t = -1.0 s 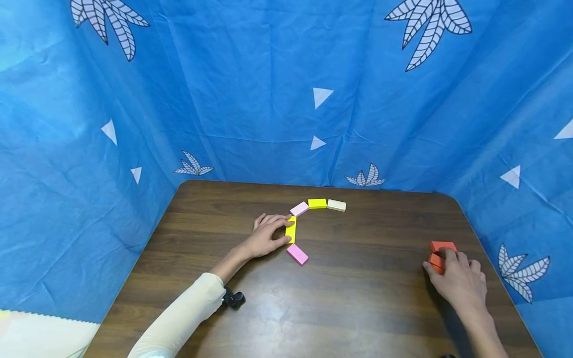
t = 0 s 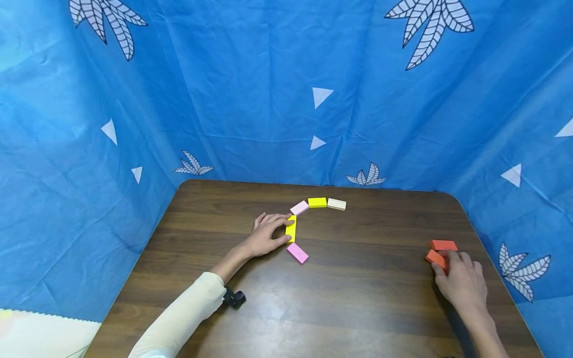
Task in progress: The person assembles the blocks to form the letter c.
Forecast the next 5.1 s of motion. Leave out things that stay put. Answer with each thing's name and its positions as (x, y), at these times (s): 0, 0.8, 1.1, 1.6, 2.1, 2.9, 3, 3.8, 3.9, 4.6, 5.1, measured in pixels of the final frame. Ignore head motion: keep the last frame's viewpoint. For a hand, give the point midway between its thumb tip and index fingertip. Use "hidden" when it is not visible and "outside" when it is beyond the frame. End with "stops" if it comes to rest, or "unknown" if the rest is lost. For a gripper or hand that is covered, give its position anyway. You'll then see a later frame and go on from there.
red-orange rectangular block: (437, 259) (402, 250) (387, 254) (371, 258) (350, 261) (328, 263) (326, 264) (317, 265) stops
right hand: (444, 263) (404, 255) (389, 257) (372, 262) (348, 265) (326, 268) (323, 269) (315, 270) (315, 270) (349, 255) (402, 245)

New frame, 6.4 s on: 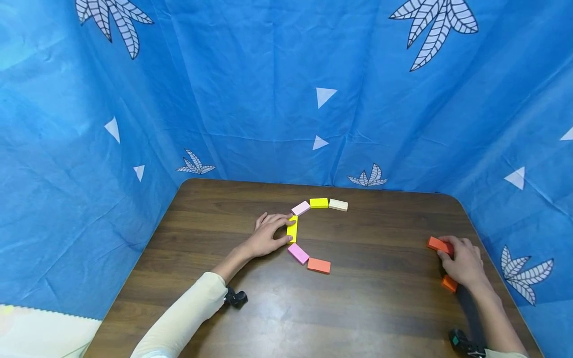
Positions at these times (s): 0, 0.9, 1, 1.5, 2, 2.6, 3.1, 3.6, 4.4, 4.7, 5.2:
red-orange rectangular block: (440, 245) (401, 245) (397, 246) (380, 250) (363, 259) (348, 264) (343, 266) stops
right hand: (445, 247) (403, 248) (398, 250) (380, 254) (362, 263) (347, 269) (342, 270) (341, 269) (410, 270) (433, 275) (449, 281)

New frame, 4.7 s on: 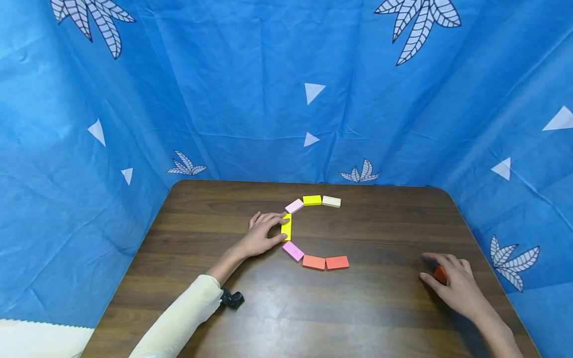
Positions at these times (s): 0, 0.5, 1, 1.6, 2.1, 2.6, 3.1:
small orange block: (441, 274) (441, 274) (432, 270) (396, 262) (373, 260) (360, 260) (354, 258)
right hand: (425, 267) (440, 273) (430, 271) (395, 265) (372, 264) (357, 264) (353, 263)

